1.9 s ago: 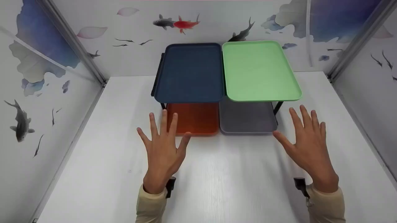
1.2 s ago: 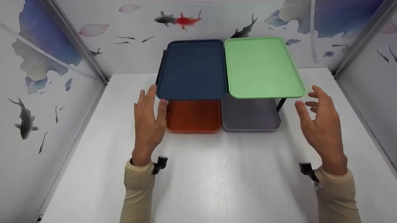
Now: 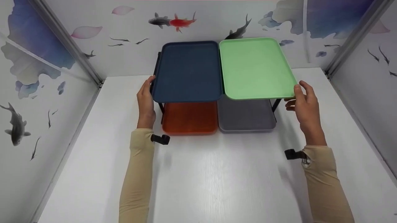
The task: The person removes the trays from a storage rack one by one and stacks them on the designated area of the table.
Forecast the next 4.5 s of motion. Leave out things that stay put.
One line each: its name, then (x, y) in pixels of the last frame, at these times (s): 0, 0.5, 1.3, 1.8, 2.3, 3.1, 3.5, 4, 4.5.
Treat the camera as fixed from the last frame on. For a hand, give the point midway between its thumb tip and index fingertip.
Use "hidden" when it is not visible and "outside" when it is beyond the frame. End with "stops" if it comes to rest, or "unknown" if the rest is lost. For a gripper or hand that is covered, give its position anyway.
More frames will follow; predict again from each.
light green tray: (256, 67) (257, 67) (264, 68) (267, 73) (260, 80) (257, 88) (256, 93) (255, 99) (253, 104)
right hand: (300, 85) (294, 85) (306, 88) (312, 93) (313, 97) (314, 99) (315, 101) (316, 103) (315, 105)

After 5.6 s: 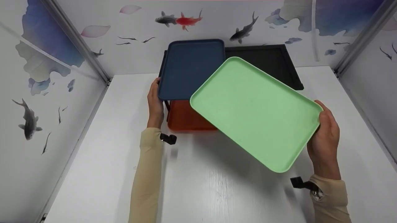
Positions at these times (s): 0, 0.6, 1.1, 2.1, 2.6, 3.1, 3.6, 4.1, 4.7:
light green tray: (256, 111) (254, 116) (252, 121) (247, 126) (244, 129) (242, 132) (240, 134) (239, 137) (238, 139)
right hand: (319, 106) (317, 106) (315, 107) (308, 108) (305, 108) (302, 109) (299, 110) (297, 111) (295, 112)

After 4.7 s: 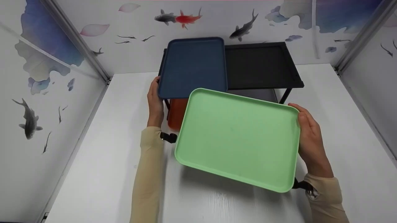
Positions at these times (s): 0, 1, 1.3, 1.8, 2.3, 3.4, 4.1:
light green tray: (238, 138) (237, 142) (237, 143) (235, 144) (235, 147) (233, 152) (232, 154)
right hand: (295, 109) (292, 111) (291, 111) (287, 112) (284, 114) (280, 119) (277, 121)

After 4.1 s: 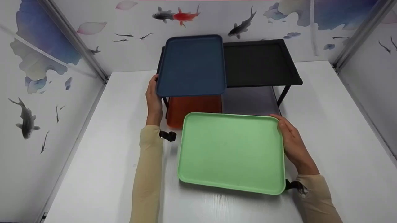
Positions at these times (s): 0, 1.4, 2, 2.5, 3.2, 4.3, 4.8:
light green tray: (231, 152) (228, 156) (227, 157) (227, 158) stops
right hand: (276, 119) (269, 123) (268, 123) (266, 125) (266, 125) (266, 128) (267, 131)

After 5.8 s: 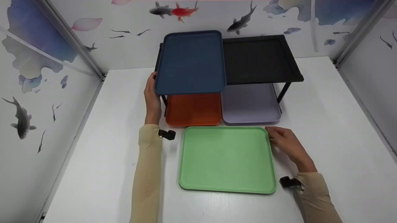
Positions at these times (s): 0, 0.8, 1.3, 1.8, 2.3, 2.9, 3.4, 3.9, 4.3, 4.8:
right hand: (268, 129) (270, 128) (273, 122) (275, 104) (261, 88) (243, 80) (234, 78) (228, 78) stops

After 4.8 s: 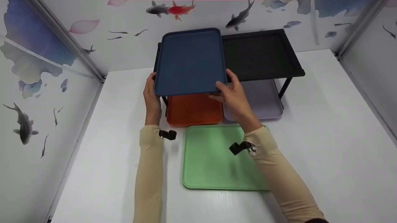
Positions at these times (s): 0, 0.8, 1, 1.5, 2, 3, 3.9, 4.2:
dark blue tray: (190, 61) (196, 63) (198, 64) (207, 66) (214, 68) (231, 70) (238, 74) (244, 76)
right hand: (226, 77) (233, 78) (238, 80) (247, 83) (256, 86) (277, 87) (289, 91) (294, 93)

